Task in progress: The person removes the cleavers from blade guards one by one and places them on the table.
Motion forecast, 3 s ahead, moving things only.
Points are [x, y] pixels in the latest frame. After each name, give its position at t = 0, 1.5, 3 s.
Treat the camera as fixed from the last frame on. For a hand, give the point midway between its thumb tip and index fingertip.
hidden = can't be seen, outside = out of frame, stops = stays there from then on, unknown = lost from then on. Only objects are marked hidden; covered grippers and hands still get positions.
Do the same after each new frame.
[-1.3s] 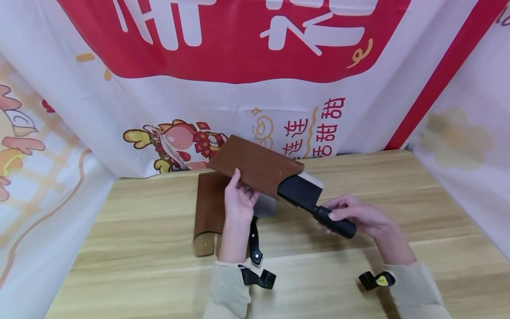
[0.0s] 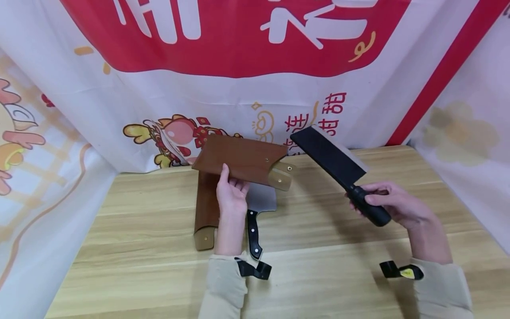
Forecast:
black cleaver: [340, 170] [354, 168] [347, 182]
brown leather blade guard: [241, 160] [306, 188] [307, 193]
left hand: [224, 164] [283, 176] [287, 189]

